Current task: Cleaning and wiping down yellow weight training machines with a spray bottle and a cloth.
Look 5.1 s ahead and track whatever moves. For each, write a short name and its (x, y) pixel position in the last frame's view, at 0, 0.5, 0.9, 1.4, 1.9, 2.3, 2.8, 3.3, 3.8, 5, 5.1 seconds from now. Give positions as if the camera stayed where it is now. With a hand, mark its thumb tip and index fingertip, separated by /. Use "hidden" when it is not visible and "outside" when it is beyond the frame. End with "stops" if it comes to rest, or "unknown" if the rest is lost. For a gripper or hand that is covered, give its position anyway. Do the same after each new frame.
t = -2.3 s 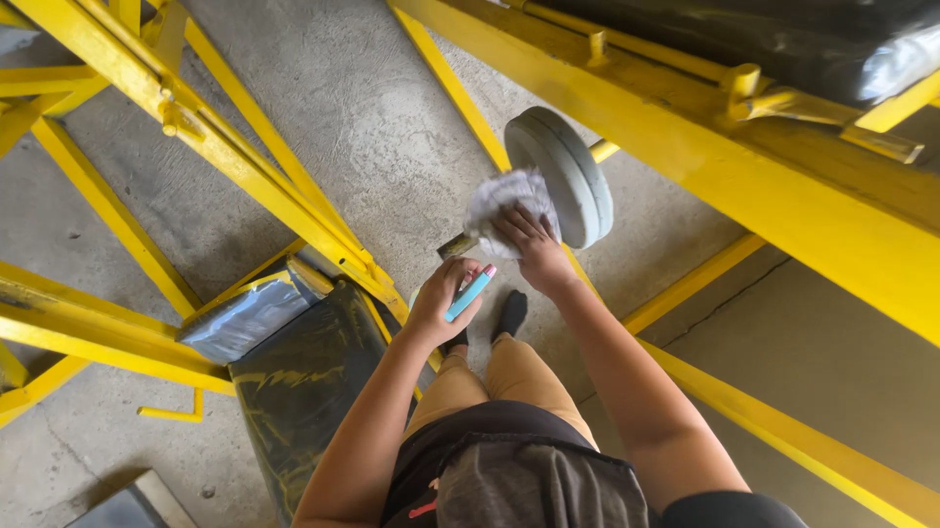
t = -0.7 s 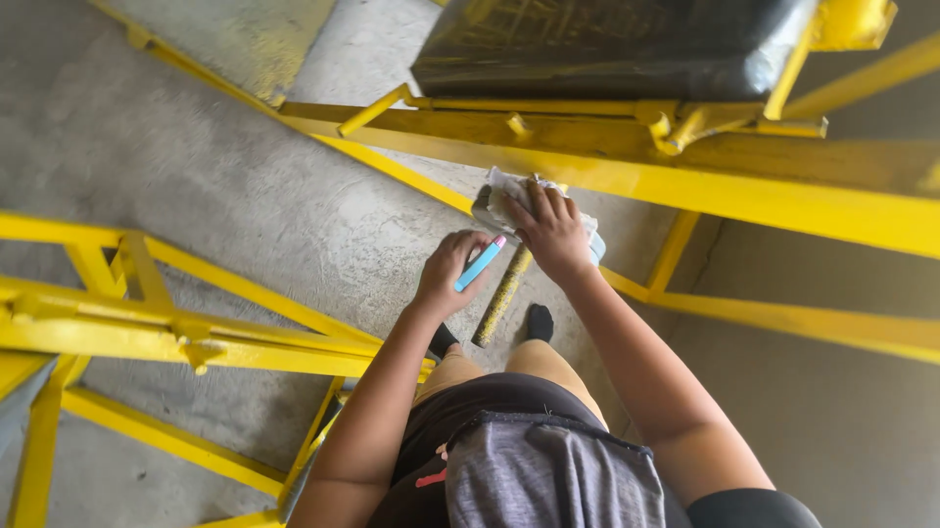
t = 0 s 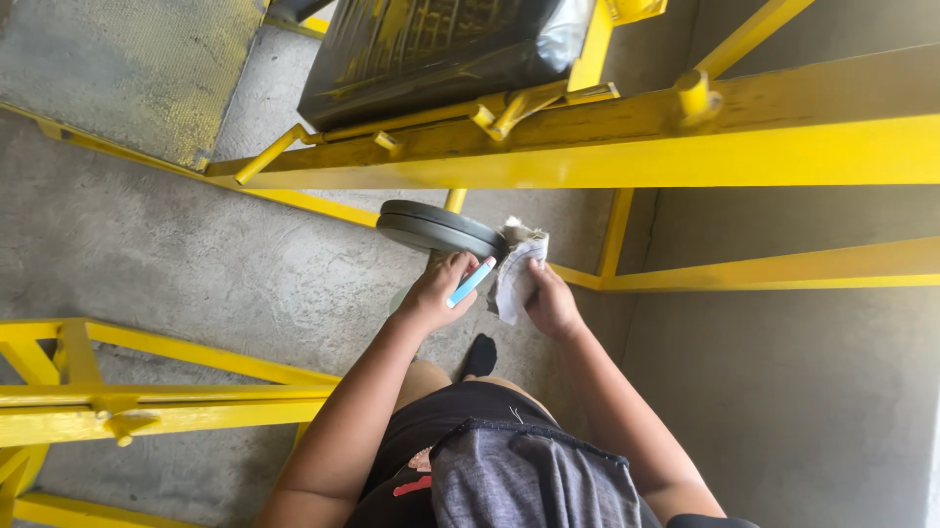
spray bottle with blue trigger head: (464, 286) (502, 266) (425, 208) (510, 187) (613, 199) (624, 183) (635, 185) (645, 182) (634, 171) (616, 174) (615, 176)
grey-white cleaning cloth: (520, 268) (644, 179) (592, 127) (871, 137) (830, 99) outside (920, 84) (854, 134) (810, 167) (749, 192) (692, 191)
left hand: (473, 287)/(471, 266) (521, 254)/(537, 216) (444, 181)/(454, 157) (540, 166)/(564, 156) (660, 175)/(683, 166) (681, 152)/(689, 152) (686, 157)/(699, 150) (691, 152)/(700, 152) (682, 150)/(694, 150) (671, 151)/(678, 154) (669, 153)/(676, 154)
right hand: (534, 261)/(517, 256) (669, 240)/(655, 201) (526, 143)/(564, 95) (762, 180)/(799, 123) (693, 140)/(745, 92) outside (775, 134)/(844, 68) unknown

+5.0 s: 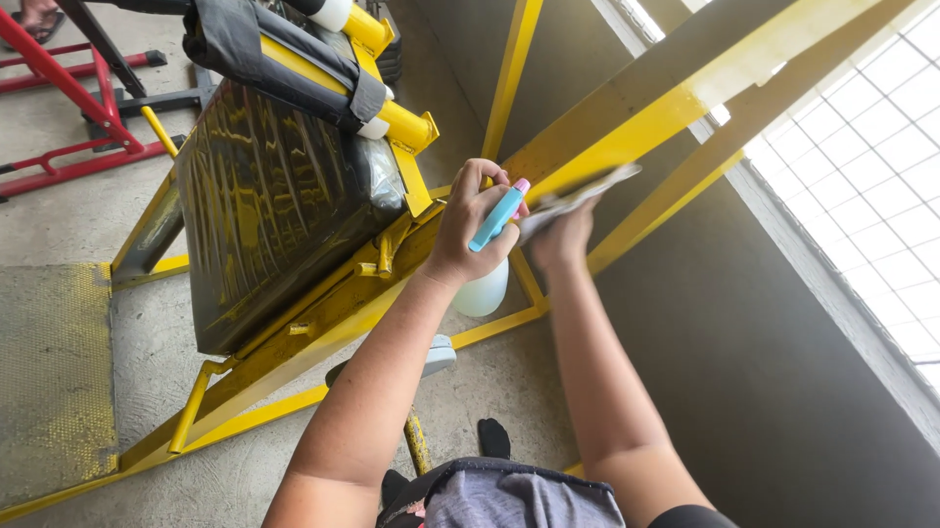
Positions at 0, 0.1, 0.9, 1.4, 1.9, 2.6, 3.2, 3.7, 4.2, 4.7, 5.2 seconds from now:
spray bottle with blue trigger head: (488, 249) (488, 251) (481, 266) (441, 316) (413, 331) (378, 376) (378, 376) (325, 404) (303, 436) (296, 443) (254, 390)
grey-white cleaning cloth: (576, 198) (543, 219) (492, 270) (647, 142) (500, 224) (487, 223) (450, 248) (402, 307) (338, 315) (383, 302) (349, 326)
left hand: (509, 217)/(515, 216) (509, 218)/(513, 216) (509, 241)/(510, 231) (452, 294)/(452, 285) (420, 311)/(417, 298) (379, 358)/(383, 337) (389, 363)/(385, 339) (331, 385)/(330, 371) (306, 424)/(299, 407) (305, 434)/(296, 414) (268, 391)/(264, 367)
right hand: (603, 188)/(575, 170) (551, 218)/(523, 201) (502, 254)/(472, 248) (658, 153)/(672, 126) (472, 260)/(465, 224) (447, 245)/(439, 212) (414, 279)/(410, 256) (402, 313)/(400, 299) (331, 344)/(311, 316) (372, 328)/(345, 310) (329, 352)/(312, 324)

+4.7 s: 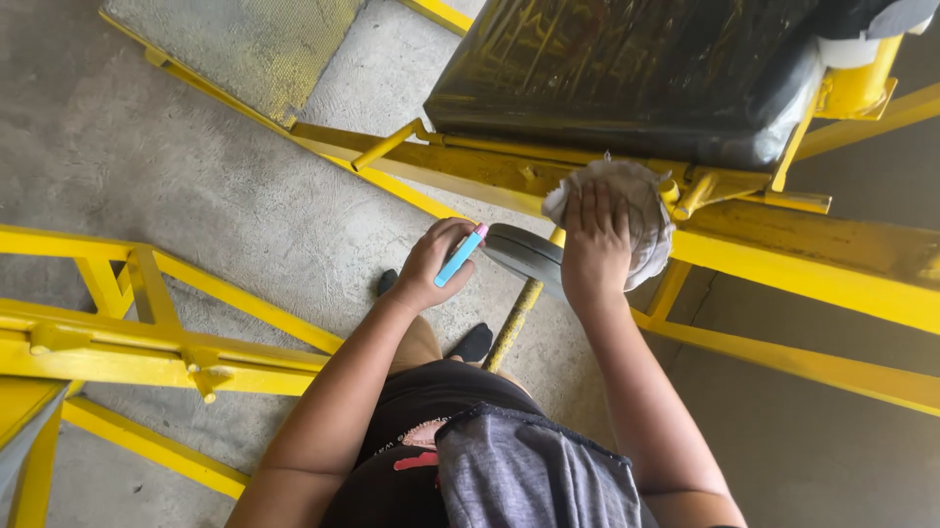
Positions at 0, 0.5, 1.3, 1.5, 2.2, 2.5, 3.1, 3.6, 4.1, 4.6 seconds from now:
spray bottle with blue trigger head: (458, 260) (463, 187) (459, 55) (471, 51) (427, 17) outside outside (381, 6) (450, 7) (498, 34)
grey-white cleaning cloth: (614, 217) (569, 208) (703, 78) (718, 17) outside (513, 65) (539, 80) (498, 82) (617, 83) (665, 92)
left hand: (469, 259)/(476, 239) (471, 199)/(485, 176) (475, 56)/(492, 41) (484, 52)/(503, 36) (443, 15)/outside outside outside (394, 18)/(415, 1) (460, 15)/(480, 5) (515, 44)/(519, 39)
right hand: (581, 228)/(577, 190) (532, 213)/(541, 176) (642, 56)/(692, 29) (664, 7)/outside outside (483, 71)/(498, 42) (506, 66)/(539, 49) (468, 87)/(483, 60) (579, 66)/(618, 48) (619, 71)/(673, 59)

